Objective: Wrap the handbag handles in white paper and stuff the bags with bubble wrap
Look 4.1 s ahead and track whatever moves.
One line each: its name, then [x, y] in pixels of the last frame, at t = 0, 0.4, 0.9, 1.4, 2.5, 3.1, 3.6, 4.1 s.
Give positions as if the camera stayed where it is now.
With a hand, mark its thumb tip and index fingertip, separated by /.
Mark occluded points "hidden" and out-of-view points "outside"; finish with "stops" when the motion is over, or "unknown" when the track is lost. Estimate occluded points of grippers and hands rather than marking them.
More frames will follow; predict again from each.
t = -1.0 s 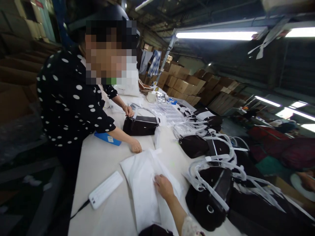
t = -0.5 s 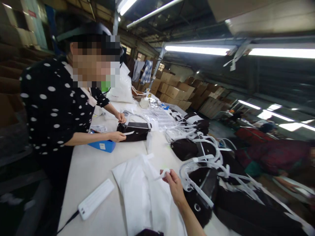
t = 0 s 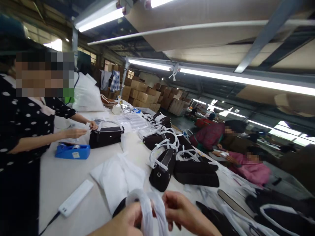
black handbag with paper-wrapped handles: [129, 216] outside outside outside outside outside outside outside
white paper strip: [161, 200] [156, 202] [146, 205] [157, 201] [138, 214] [135, 214] [141, 221] [146, 226]
right hand: [160, 214]/[163, 210] outside/[158, 231] [176, 214]/[176, 205] [164, 206]/[166, 209] [139, 215]/[143, 215] [123, 230]/[139, 206] [127, 235]/[132, 216] [146, 235]/outside

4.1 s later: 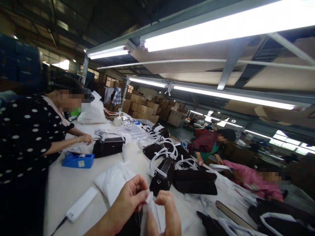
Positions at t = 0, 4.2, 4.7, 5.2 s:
black handbag with beige-lined flap: [244, 229] outside outside outside
right hand: [149, 206]/[153, 206] outside outside outside

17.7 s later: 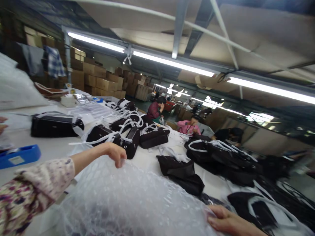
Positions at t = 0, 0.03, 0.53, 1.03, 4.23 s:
bubble wrap sheet: [133, 203] [135, 204] [148, 201] [149, 215] [140, 205]
left hand: [120, 170]/[123, 168] [123, 172]/[129, 169] [162, 183]/[157, 182] [145, 167]/[140, 164] [138, 183]/[144, 185]
right hand: [211, 223]/[205, 228] [209, 224]/[205, 230] outside outside [163, 217]/[164, 174]

